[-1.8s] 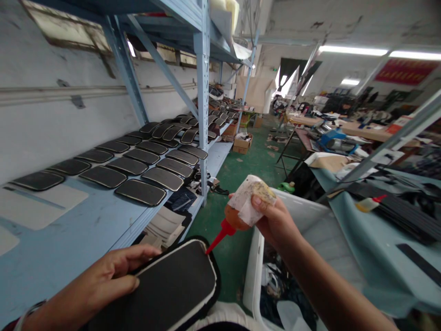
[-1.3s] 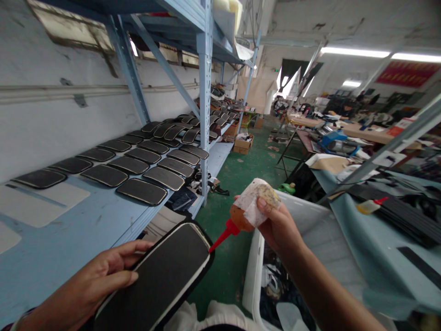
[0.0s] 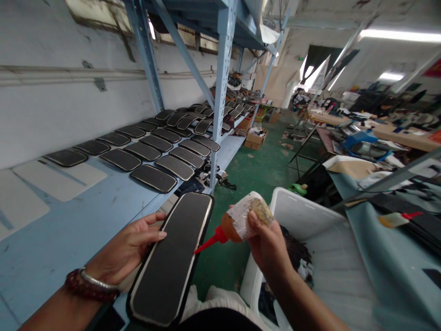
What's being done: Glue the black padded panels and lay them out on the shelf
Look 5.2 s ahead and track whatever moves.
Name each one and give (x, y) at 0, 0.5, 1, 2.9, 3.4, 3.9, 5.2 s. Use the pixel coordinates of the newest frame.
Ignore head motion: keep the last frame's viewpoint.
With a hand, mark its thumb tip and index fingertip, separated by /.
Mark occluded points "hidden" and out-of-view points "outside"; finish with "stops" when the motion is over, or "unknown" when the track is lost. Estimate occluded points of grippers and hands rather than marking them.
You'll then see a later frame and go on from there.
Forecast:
glue bottle with red nozzle: (243, 219) (234, 234) (247, 216) (223, 234) (202, 243) (223, 236) (260, 195)
black padded panel: (172, 257) (170, 244) hidden (161, 208) (171, 213) (182, 220) hidden
left hand: (174, 233)/(172, 216) (167, 228)/(167, 211) unknown
right hand: (251, 212)/(249, 205) (242, 231)/(240, 213) (254, 213)/(253, 200) (234, 220)/(226, 215) (214, 230)/(200, 222) (230, 219)/(215, 216) (269, 188)/(265, 182)

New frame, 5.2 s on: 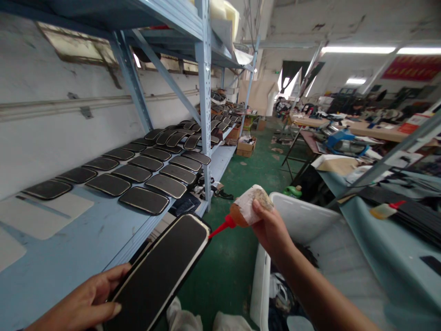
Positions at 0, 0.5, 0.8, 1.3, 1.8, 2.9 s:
glue bottle with red nozzle: (248, 208) (252, 211) (249, 217) (241, 230) (237, 246) (234, 214)
black padded panel: hidden hidden hidden (168, 275) (171, 269) (189, 269)
right hand: (255, 200)/(252, 194) (257, 203)/(256, 200) (254, 209)/(252, 206) (247, 222)/(246, 218) (244, 243)/(242, 224) (239, 208)/(240, 204)

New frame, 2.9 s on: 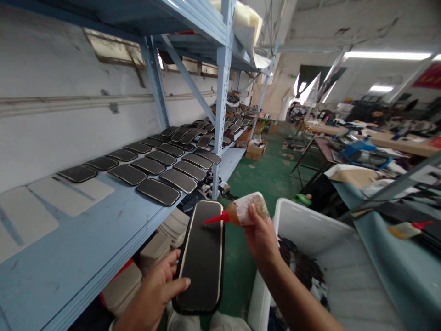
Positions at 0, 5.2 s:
glue bottle with red nozzle: (246, 211) (266, 211)
black padded panel: (201, 256) (110, 187)
left hand: (196, 276)/(200, 248) (133, 258)/(139, 240)
right hand: (252, 205)/(252, 201) (272, 202)/(268, 199)

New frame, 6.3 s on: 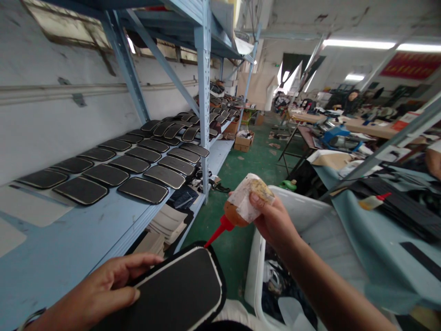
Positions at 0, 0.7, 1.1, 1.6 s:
glue bottle with red nozzle: (246, 202) (246, 207) (251, 210) (256, 202)
right hand: (251, 194)/(247, 186) (251, 198)/(249, 193) (257, 201)/(251, 197) (262, 192)/(259, 190)

